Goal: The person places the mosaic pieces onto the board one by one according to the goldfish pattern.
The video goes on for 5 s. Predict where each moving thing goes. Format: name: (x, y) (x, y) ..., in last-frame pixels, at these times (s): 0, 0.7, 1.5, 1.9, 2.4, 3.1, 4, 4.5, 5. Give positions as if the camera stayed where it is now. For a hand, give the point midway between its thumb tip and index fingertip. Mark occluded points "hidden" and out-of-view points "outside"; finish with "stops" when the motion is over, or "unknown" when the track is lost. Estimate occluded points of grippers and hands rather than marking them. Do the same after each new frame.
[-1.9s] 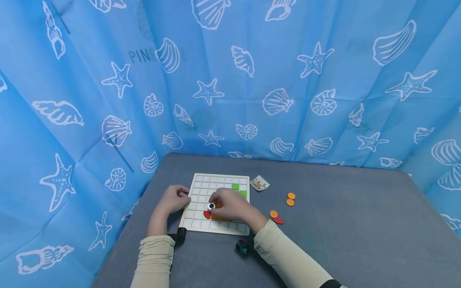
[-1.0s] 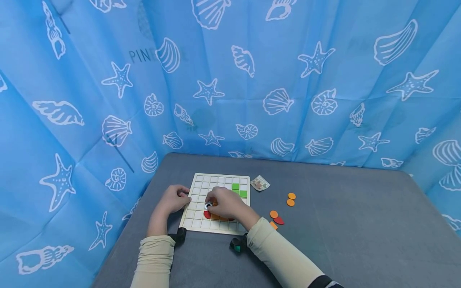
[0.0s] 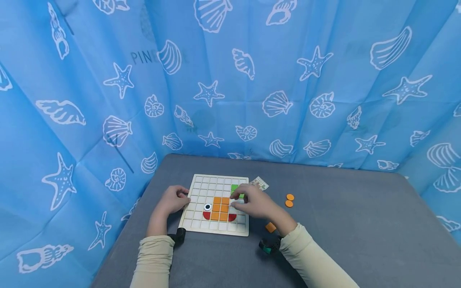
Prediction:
orange square tile: (271, 227) (271, 228) (272, 228) (270, 228) (254, 217) (218, 201) (210, 199) stops
right hand: (235, 203) (265, 223) (275, 230) (273, 229) (258, 219) (222, 202) (212, 200) (213, 200) (220, 196)

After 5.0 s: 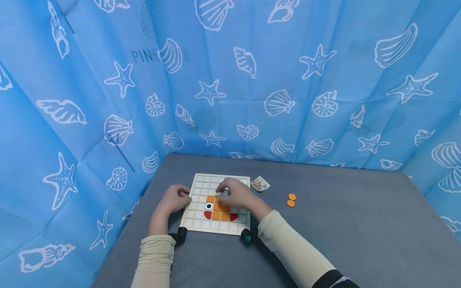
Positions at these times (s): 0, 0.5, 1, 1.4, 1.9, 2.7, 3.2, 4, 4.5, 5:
red quarter-circle tile: (281, 221) (281, 221) (281, 221) (281, 223) (275, 221) (246, 208) (222, 199) (213, 192) stops
right hand: (222, 196) (265, 200) (284, 222) (285, 224) (281, 222) (250, 210) (229, 198) (217, 191) stops

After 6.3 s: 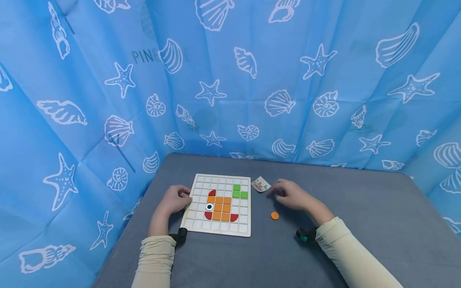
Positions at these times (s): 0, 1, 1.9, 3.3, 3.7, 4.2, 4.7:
orange round tile: hidden (295, 199) (228, 196) (200, 213) stops
right hand: (276, 196) (298, 200) (231, 198) (202, 215) (219, 208) (270, 198) (292, 204)

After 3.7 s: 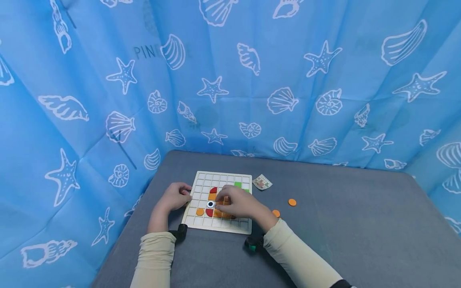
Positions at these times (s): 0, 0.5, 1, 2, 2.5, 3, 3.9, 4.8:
orange round tile: (292, 202) (292, 202) (292, 203) (250, 194) (207, 199) (196, 203) stops
right hand: (220, 206) (272, 197) (294, 203) (252, 196) (209, 201) (198, 205) (203, 202) (280, 212)

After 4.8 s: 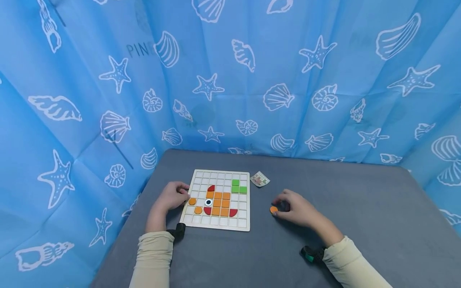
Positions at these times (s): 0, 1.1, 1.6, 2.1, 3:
orange round tile: (274, 210) (259, 200) (232, 190) (205, 185) (196, 187)
right hand: (277, 209) (262, 202) (235, 191) (208, 186) (198, 188)

